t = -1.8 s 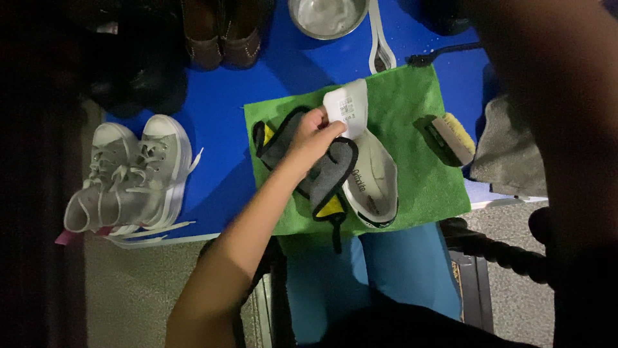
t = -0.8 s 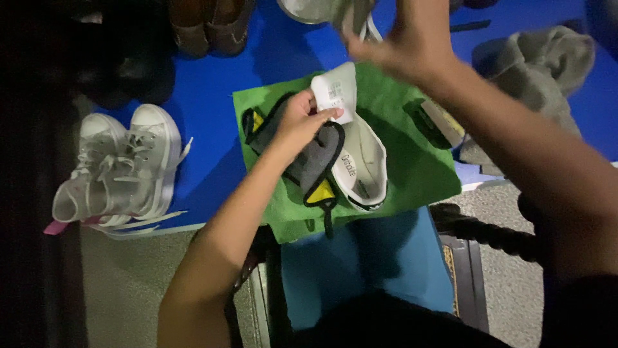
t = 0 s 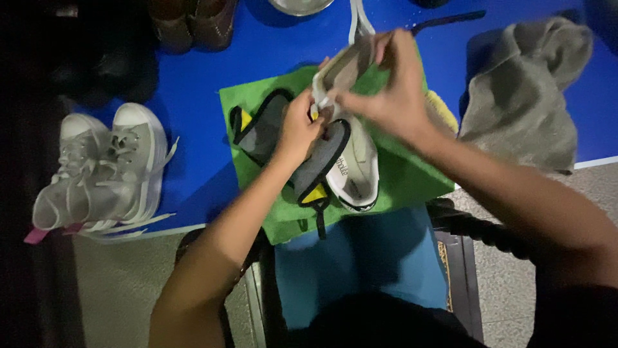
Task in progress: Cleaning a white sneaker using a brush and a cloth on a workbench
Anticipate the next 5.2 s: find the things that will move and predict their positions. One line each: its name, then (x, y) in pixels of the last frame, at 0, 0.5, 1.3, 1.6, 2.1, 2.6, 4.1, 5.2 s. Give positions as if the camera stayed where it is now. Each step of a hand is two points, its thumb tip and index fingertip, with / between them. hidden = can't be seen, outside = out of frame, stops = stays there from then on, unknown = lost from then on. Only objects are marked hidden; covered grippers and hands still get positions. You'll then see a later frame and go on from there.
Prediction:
wooden brush with pale bristles: (348, 67) (360, 63) (361, 69) (349, 79) (362, 62) (357, 66) (367, 59) (337, 98)
left hand: (330, 110)/(330, 89) (326, 118)/(331, 79) (323, 121)/(331, 74) (324, 118)/(329, 78) (323, 115)/(331, 72) (324, 112)/(329, 98) (324, 110)/(330, 78) (318, 86)/(323, 66)
right hand: (328, 92)/(378, 61) (341, 93)/(389, 66) (341, 95)/(386, 67) (341, 102)/(382, 72) (343, 91)/(388, 65) (338, 98)/(388, 64) (344, 89)/(390, 60) (336, 134)/(355, 99)

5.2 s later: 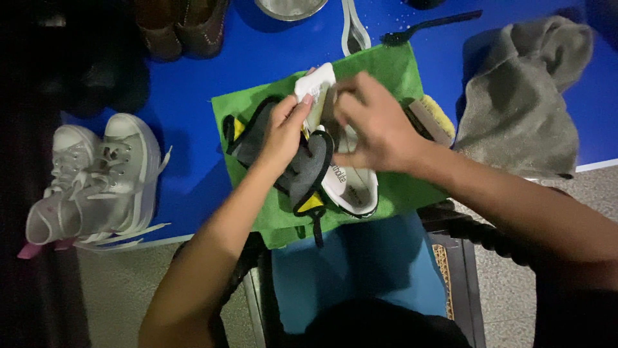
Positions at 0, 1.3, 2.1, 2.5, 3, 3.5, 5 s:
wooden brush with pale bristles: (328, 111) (315, 118) (335, 80) (353, 72) (356, 72) (336, 100) (333, 103)
gray and yellow cloth with black trim: (293, 162) (289, 178) stops
left hand: (310, 98)/(316, 77) (274, 91)/(307, 78) (323, 113)/(328, 99) (323, 112)/(324, 80) (319, 115)/(324, 80) (322, 124)/(326, 85) (325, 125)/(323, 83)
right hand: (328, 147)/(346, 112) (324, 154)/(321, 107) (318, 106)/(359, 67) (327, 106)/(371, 69) (334, 110)/(376, 79) (323, 133)/(368, 97) (323, 135)/(371, 97)

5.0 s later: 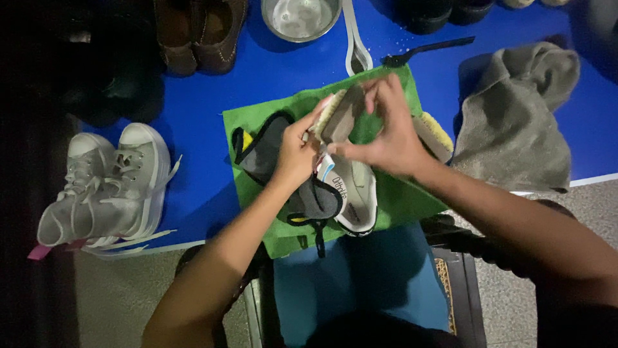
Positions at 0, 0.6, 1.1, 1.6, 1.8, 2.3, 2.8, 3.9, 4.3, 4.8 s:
wooden brush with pale bristles: (341, 114) (357, 97) (344, 114) (341, 122) (336, 124) (335, 113) (331, 110) (344, 111) (347, 129) (337, 116)
left hand: (332, 136)/(331, 97) (326, 127)/(332, 97) (321, 114)/(329, 115) (323, 112)/(332, 114) (314, 114)/(317, 109) (305, 110)/(323, 111) (288, 106)/(322, 97) (299, 106)/(333, 112) (313, 110)/(324, 121) (308, 111)/(328, 112)
right hand: (331, 144)/(376, 109) (335, 138)/(381, 106) (339, 150)/(357, 117) (341, 165)/(350, 133) (338, 165)/(346, 131) (336, 151)/(352, 114) (333, 143)/(348, 116) (344, 149)/(351, 118) (346, 168)/(356, 129) (334, 147)/(361, 112)

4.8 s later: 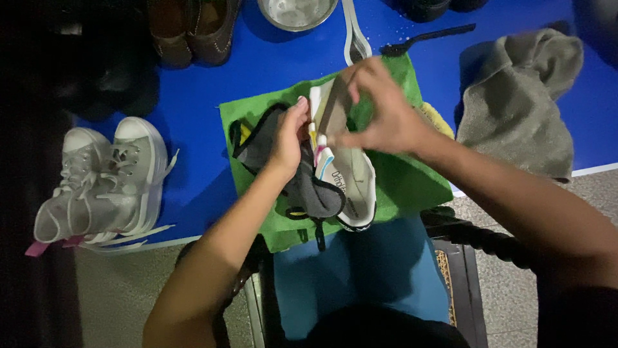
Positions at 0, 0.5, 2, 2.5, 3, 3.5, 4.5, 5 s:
wooden brush with pale bristles: (333, 106) (330, 111) (357, 73) (354, 76) (353, 77) (348, 89) (339, 100) (341, 105)
left hand: (304, 102)/(324, 103) (286, 101)/(330, 98) (323, 121)/(331, 103) (321, 124)/(334, 105) (322, 121)/(328, 95) (321, 115)/(325, 93) (317, 109)/(324, 117) (316, 105)/(325, 115)
right hand: (331, 138)/(358, 101) (326, 133)/(360, 99) (339, 102)/(376, 67) (335, 107)/(376, 74) (339, 119)/(377, 83) (342, 132)/(366, 98) (341, 140)/(359, 113) (339, 152)/(350, 120)

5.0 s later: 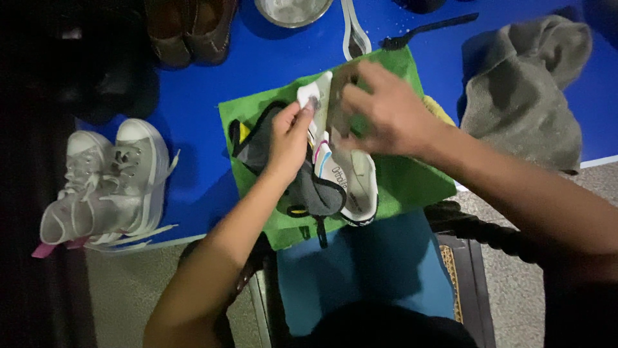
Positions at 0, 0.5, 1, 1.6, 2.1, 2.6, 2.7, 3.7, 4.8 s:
wooden brush with pale bristles: (339, 102) (327, 107) (327, 99) (333, 89) (344, 79) (348, 72) (342, 78) (357, 68) (389, 113)
left hand: (314, 102)/(323, 112) (297, 93)/(324, 93) (282, 98)/(323, 91) (287, 99)/(329, 96) (308, 103)/(327, 91) (303, 107)/(331, 96) (297, 108)/(318, 105) (326, 137)/(329, 88) (279, 137)/(274, 133)
right hand: (339, 148)/(348, 117) (328, 148)/(344, 118) (331, 136)/(346, 110) (336, 125)/(349, 100) (334, 119)/(364, 80) (332, 100)/(379, 67) (331, 106)/(375, 74) (342, 103)/(385, 63) (404, 141)/(402, 102)

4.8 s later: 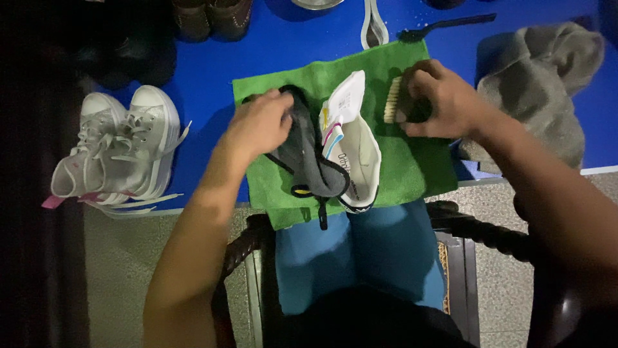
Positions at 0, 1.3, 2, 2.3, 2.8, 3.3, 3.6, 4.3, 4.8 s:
white low-top sneaker: (351, 145) (351, 145) (351, 145) (353, 166) (356, 198) (354, 191) (353, 192) (353, 193) (348, 178)
gray and yellow cloth with black trim: (301, 155) (373, 185) (382, 210) (353, 140) (355, 141) (355, 134) (354, 130) (346, 136) (345, 133)
left hand: (288, 117)/(284, 112) (380, 172)/(402, 148) (359, 179)/(339, 170) (337, 113)/(318, 88) (337, 123)/(336, 91) (332, 113)/(326, 98) (325, 118)/(336, 68) (323, 133)/(319, 108) (319, 128)/(323, 117)
right hand: (410, 131)/(411, 93) (384, 199)/(379, 211) (447, 152)/(455, 154) (360, 135)/(345, 61) (352, 112)/(344, 97) (350, 116)/(353, 76) (360, 106)/(344, 82) (342, 142)/(333, 96) (355, 125)/(351, 114)

